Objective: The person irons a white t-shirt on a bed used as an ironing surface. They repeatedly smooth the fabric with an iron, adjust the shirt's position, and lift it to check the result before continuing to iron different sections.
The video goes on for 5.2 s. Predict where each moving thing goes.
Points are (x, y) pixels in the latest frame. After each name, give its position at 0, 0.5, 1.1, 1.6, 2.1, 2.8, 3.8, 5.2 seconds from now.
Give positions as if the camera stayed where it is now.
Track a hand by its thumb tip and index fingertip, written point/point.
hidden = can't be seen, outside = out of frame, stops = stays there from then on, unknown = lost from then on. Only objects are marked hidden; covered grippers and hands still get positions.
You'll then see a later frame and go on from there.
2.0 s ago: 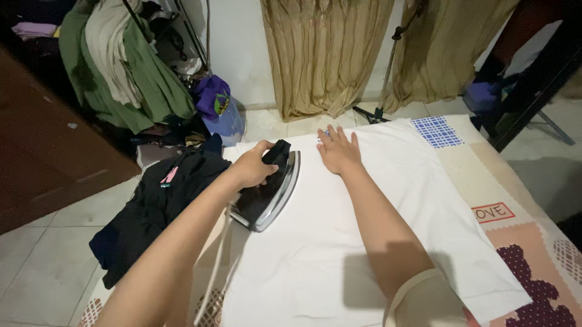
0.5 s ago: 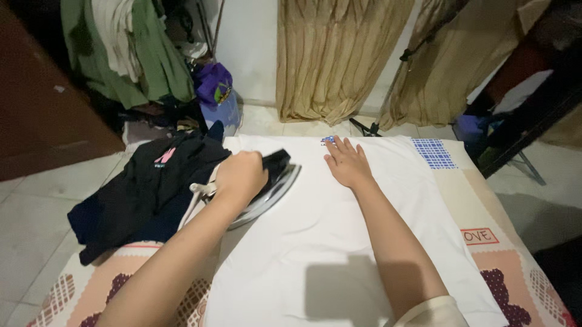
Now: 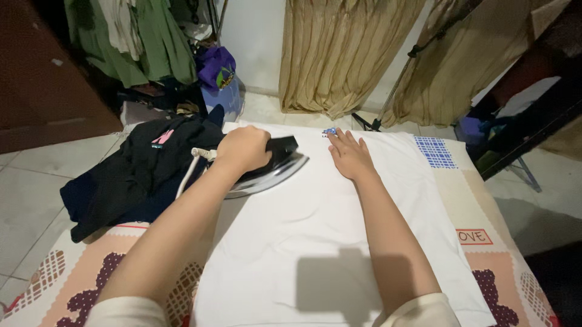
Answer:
black and chrome clothes iron: (261, 170) (260, 227) (269, 180) (280, 170) (289, 210) (311, 168) (322, 187) (340, 195)
left hand: (265, 155)/(262, 146) (259, 216)/(257, 205) (275, 165)/(267, 158) (283, 157)/(278, 148) (296, 199)/(289, 190) (318, 155)/(313, 148) (331, 174)/(325, 167) (348, 176)/(341, 174)
right hand: (331, 147)/(330, 133) (331, 148)/(332, 133) (330, 149)/(334, 133) (348, 146)/(352, 133) (349, 146)/(352, 133) (372, 157)/(373, 143) (411, 223)/(421, 233) (421, 168)/(426, 173)

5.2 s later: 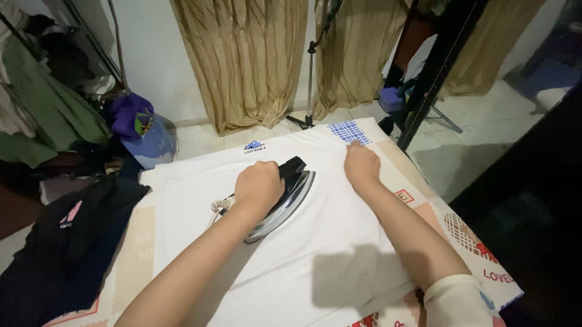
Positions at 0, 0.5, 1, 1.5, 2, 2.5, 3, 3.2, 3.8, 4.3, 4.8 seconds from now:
black and chrome clothes iron: (276, 200) (280, 183) (278, 177) (290, 173) (296, 169) (303, 168) (307, 173) (308, 173) (314, 181) (317, 177) (322, 182)
white t-shirt with blue logo: (296, 236) (290, 232) (283, 223) (285, 224) (287, 225) (290, 223) (290, 221) (290, 221) (291, 224) (294, 224) (297, 230)
left hand: (278, 180)/(272, 179) (276, 160)/(273, 161) (277, 157)/(273, 158) (295, 160)/(291, 154) (299, 152)/(293, 150) (310, 153)/(302, 149) (313, 160)/(308, 153) (313, 161)/(308, 154) (319, 170)/(316, 161) (322, 164)/(316, 157) (327, 170)/(324, 163)
right hand: (348, 149)/(355, 152) (337, 140)/(348, 143) (335, 122)/(342, 124) (332, 129)/(342, 132) (338, 136)/(351, 141) (349, 140)/(361, 149) (356, 145)/(366, 158) (361, 153)/(371, 166) (369, 158)/(377, 173) (377, 169)/(383, 184) (380, 181)/(390, 197)

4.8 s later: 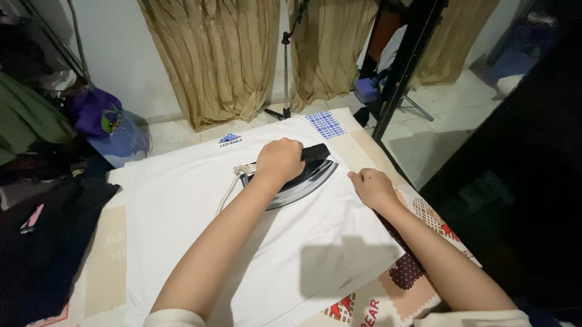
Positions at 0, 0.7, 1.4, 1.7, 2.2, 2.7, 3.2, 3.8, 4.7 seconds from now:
black and chrome clothes iron: (294, 176) (304, 188) (310, 195) (313, 202) (309, 199) (308, 199) (312, 204) (317, 208) (326, 216)
white t-shirt with blue logo: (268, 225) (263, 230) (258, 222) (258, 222) (258, 222) (260, 222) (259, 214) (256, 209) (256, 208)
left hand: (298, 164)/(295, 157) (310, 175)/(305, 168) (314, 181)/(310, 174) (317, 190)/(312, 182) (316, 182)/(308, 176) (315, 182)/(308, 177) (320, 189)/(312, 184) (323, 198)/(316, 192) (331, 207)/(326, 204)
right hand: (350, 173)/(361, 188) (366, 190)/(372, 196) (351, 143)/(344, 148) (355, 143)/(347, 150) (365, 162)/(365, 174) (368, 194)/(374, 202) (373, 211)/(382, 223) (387, 231)/(400, 233) (397, 238)/(419, 242)

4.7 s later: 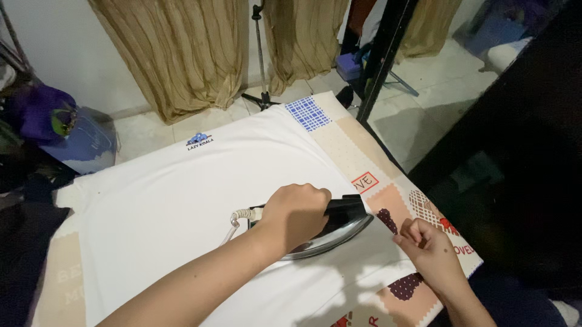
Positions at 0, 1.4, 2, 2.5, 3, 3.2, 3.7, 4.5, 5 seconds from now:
black and chrome clothes iron: (316, 227) (245, 170) (240, 196) (257, 164) (270, 157) (274, 155) (293, 156) (299, 164) (302, 169)
white t-shirt with blue logo: (235, 223) (236, 231) (240, 239) (243, 228) stops
left hand: (321, 217)/(316, 212) (243, 148)/(236, 147) (247, 177)/(238, 171) (255, 143)/(252, 142) (269, 138)/(266, 136) (270, 136)/(269, 135) (288, 138)/(288, 136) (300, 146)/(295, 144) (304, 154)/(302, 149)
right hand: (395, 239)/(420, 245) (369, 171)/(376, 173) (295, 115)/(304, 117) (296, 122)/(305, 128) (305, 122)/(306, 127) (318, 126)/(317, 129) (327, 156)/(331, 143) (340, 175)/(351, 159) (346, 185)/(357, 171)

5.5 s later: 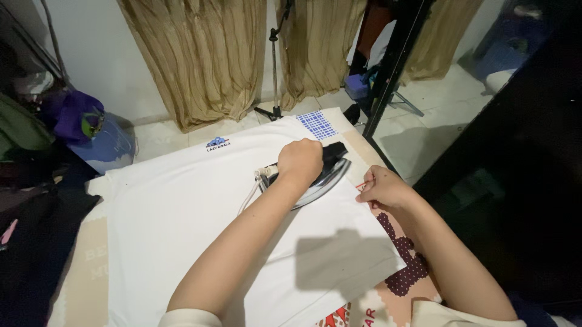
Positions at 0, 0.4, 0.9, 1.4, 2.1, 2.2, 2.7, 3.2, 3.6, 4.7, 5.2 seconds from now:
black and chrome clothes iron: (312, 175) (273, 169) (252, 196) (168, 221) (142, 231) (142, 231) (148, 229) (243, 203) (255, 202) (221, 186) (209, 174)
white t-shirt with blue logo: (255, 229) (254, 229) (259, 239) (259, 239) (259, 239) (259, 239) (259, 239) (265, 241) (260, 248) (267, 242) (275, 229)
left hand: (311, 159)/(310, 157) (265, 145)/(266, 148) (253, 175)/(248, 173) (158, 198)/(153, 202) (124, 185)/(124, 193) (112, 182)/(114, 189) (79, 195)/(81, 190) (141, 215)/(119, 221) (135, 214)/(124, 222) (128, 184)/(123, 191) (132, 186)/(132, 191)
right hand: (358, 198)/(367, 183) (358, 199)/(366, 184) (343, 172)/(352, 166) (275, 169)/(274, 148) (188, 182)/(200, 179) (136, 191)/(159, 187) (133, 193)/(146, 182) (211, 191)/(226, 175) (238, 187)/(249, 176) (203, 173)/(211, 166) (191, 163)/(201, 153)

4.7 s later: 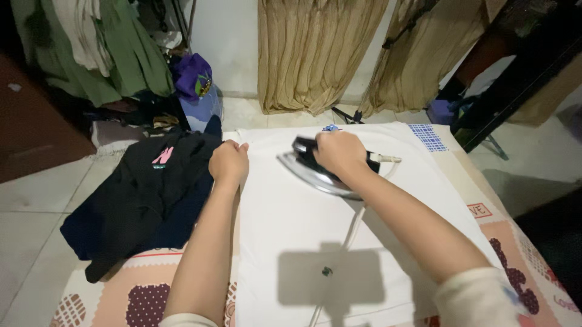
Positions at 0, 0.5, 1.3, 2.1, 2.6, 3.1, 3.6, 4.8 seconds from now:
black and chrome clothes iron: (327, 168) (320, 155) (287, 142) (282, 140) (290, 147) (299, 175) (294, 206) (289, 217)
white t-shirt with blue logo: (350, 232) (357, 222) (364, 215) (360, 211) (363, 214) (359, 225) (359, 228) (358, 222)
left hand: (246, 146)/(238, 150) (244, 149)/(241, 153) (252, 162)/(242, 169) (250, 162)/(243, 167) (246, 158)/(242, 164) (245, 158)/(242, 165) (242, 157)/(240, 159) (242, 156)/(242, 160)
right hand: (318, 153)/(325, 148) (310, 141)/(318, 135) (277, 128)/(285, 123) (273, 127)/(279, 120) (283, 131)/(287, 125) (291, 167)/(295, 159) (287, 199)/(291, 192) (280, 209)/(286, 200)

